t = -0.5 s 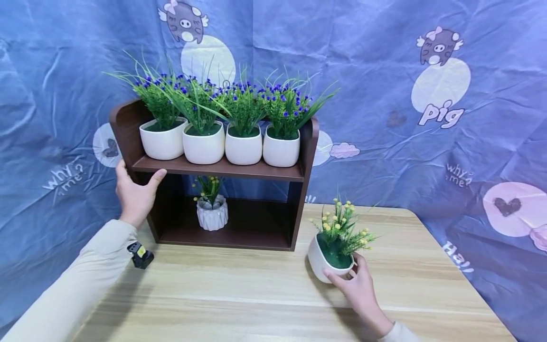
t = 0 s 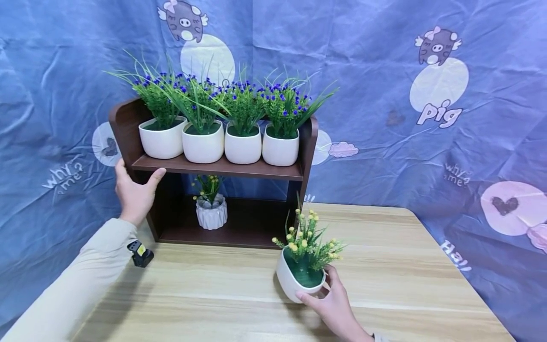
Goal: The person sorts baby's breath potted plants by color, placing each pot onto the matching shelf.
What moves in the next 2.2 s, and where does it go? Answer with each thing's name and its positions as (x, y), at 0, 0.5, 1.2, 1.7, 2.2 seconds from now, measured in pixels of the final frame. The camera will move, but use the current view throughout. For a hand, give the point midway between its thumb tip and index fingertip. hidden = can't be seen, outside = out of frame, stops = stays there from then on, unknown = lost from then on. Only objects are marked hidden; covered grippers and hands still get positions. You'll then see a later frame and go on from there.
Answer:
yellow baby's breath in smooth white pot: (302, 268) (274, 263) (260, 231) (262, 215) (262, 210)
right hand: (313, 281) (283, 274) (268, 237) (268, 219) (268, 215)

